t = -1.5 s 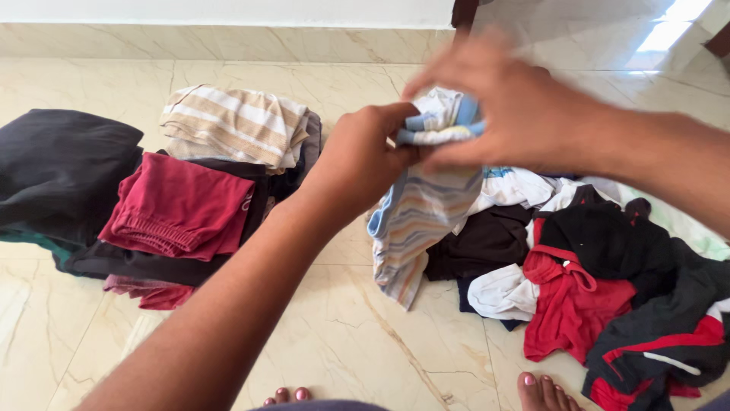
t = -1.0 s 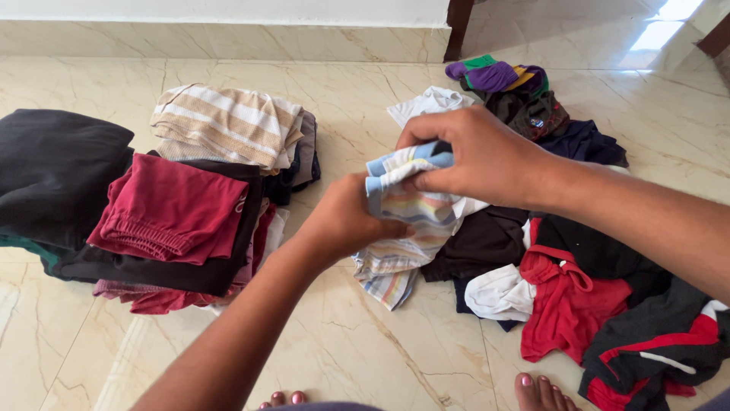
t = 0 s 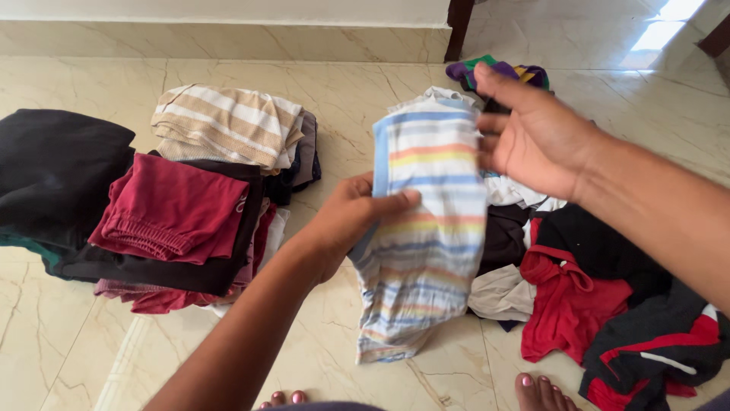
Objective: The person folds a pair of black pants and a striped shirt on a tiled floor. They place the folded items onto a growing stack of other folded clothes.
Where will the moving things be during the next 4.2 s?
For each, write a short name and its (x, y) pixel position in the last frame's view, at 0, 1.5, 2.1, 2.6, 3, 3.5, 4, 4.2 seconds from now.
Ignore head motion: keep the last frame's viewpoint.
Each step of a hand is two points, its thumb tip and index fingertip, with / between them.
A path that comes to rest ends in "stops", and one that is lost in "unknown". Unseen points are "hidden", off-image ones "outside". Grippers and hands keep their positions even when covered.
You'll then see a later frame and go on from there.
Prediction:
pastel striped shirt with blue trim: (424, 223) (424, 232) (410, 220) (414, 220) (412, 223) (411, 215) (413, 217) (415, 210)
left hand: (417, 197)/(421, 191) (391, 194)/(362, 175) (383, 201)/(391, 171) (372, 214)/(383, 173) (391, 206)/(384, 179) (391, 195)/(380, 179) (384, 201)/(375, 171) (381, 197)/(379, 170)
right hand: (485, 72)/(467, 88) (458, 169)/(450, 156) (457, 185)/(449, 174) (459, 178)/(452, 173) (461, 166)/(455, 165) (460, 171)/(457, 153) (455, 178)/(446, 160) (456, 197)/(441, 161)

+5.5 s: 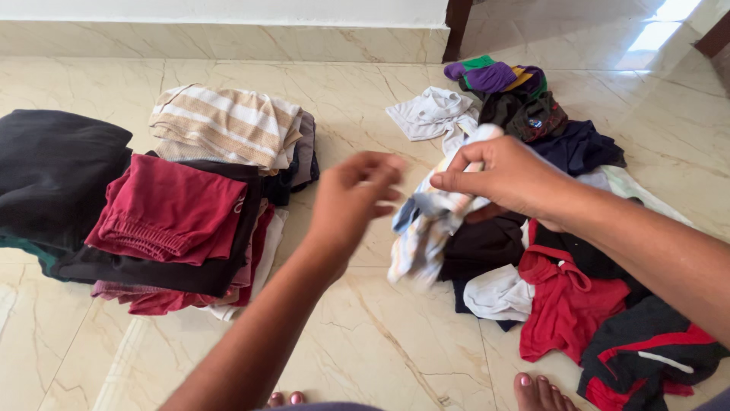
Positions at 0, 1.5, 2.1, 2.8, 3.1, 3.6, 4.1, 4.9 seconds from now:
pastel striped shirt with blue trim: (436, 211) (424, 220) (416, 216) (397, 197) (397, 216) (392, 218) (398, 227) (420, 177)
left hand: (393, 170)/(397, 169) (387, 162)/(422, 171) (410, 187)/(419, 183) (356, 158)/(363, 139) (404, 176)/(412, 178) (404, 177)/(400, 180) (401, 224)/(406, 193) (338, 155)/(342, 146)
right hand: (433, 181)/(448, 196) (418, 196)/(403, 166) (435, 183)/(420, 179) (424, 172)/(397, 184) (409, 170)/(359, 215) (415, 242)/(392, 202) (423, 249)/(397, 179) (498, 118)/(474, 126)

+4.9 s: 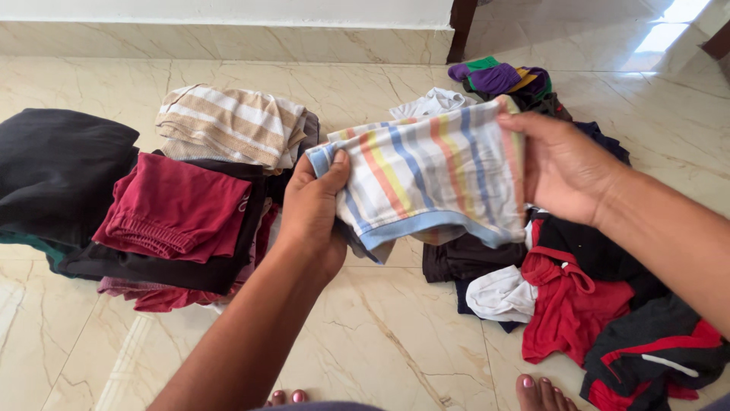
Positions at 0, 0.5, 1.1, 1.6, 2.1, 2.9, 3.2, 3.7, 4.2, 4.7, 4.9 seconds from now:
pastel striped shirt with blue trim: (424, 177) (409, 172) (427, 174) (433, 167) (430, 190) (434, 183) (440, 204) (399, 181) (430, 162) (404, 195) (406, 194)
left hand: (343, 155)/(347, 145) (322, 168)/(331, 169) (376, 200)/(368, 181) (314, 152)/(401, 191) (396, 192)/(402, 177) (398, 214)/(400, 172) (378, 193)/(391, 180) (356, 194)/(381, 170) (382, 191)/(354, 123) (383, 170)/(396, 167) (366, 157)/(404, 157)
right hand: (503, 118)/(479, 126) (475, 169)/(471, 156) (466, 141)/(452, 133) (468, 159)/(453, 123) (462, 150)/(443, 152) (465, 187)/(444, 165) (476, 159)/(462, 161) (480, 132)/(468, 150) (456, 154)/(447, 137) (426, 186)/(406, 161) (427, 176)/(411, 169)

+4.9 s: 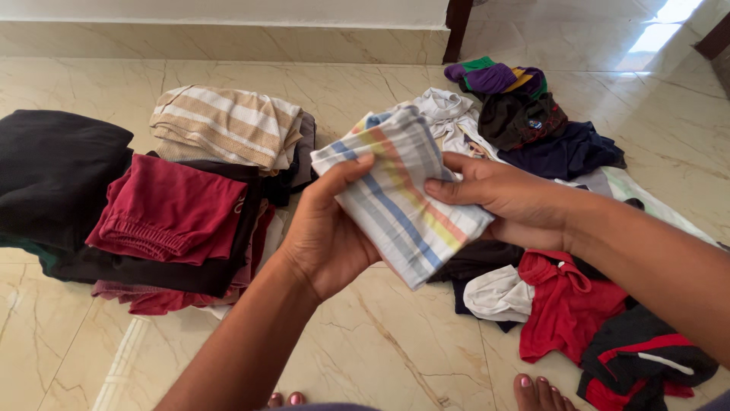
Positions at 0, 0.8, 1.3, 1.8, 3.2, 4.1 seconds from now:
pastel striped shirt with blue trim: (401, 196) (413, 227) (408, 216) (402, 190) (422, 240) (425, 248)
left hand: (361, 160)/(399, 159) (368, 169)/(367, 179) (348, 157)/(349, 174) (328, 156)/(337, 172) (400, 194)/(390, 192) (383, 226)/(423, 192)
right hand: (422, 177)/(406, 171) (429, 200)/(422, 205) (443, 175)/(435, 184) (441, 207)/(423, 188) (432, 185)/(427, 178) (442, 219)/(423, 177)

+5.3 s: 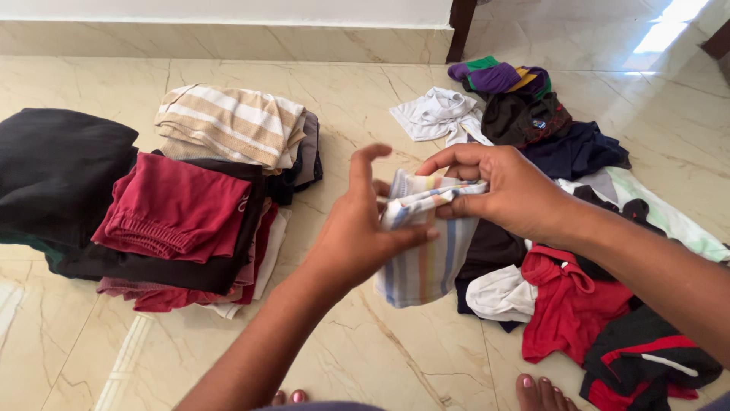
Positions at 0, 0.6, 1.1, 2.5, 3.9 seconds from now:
pastel striped shirt with blue trim: (424, 240) (417, 251) (438, 206) (156, 185) (171, 186)
left hand: (430, 235)/(385, 154) (424, 233)/(377, 143) (411, 234)/(396, 199) (135, 203)/(46, 155) (251, 217)/(219, 162)
right hand: (442, 207)/(420, 177) (432, 213)/(423, 197) (452, 170)/(451, 160) (443, 204)/(425, 172) (436, 226)/(425, 218)

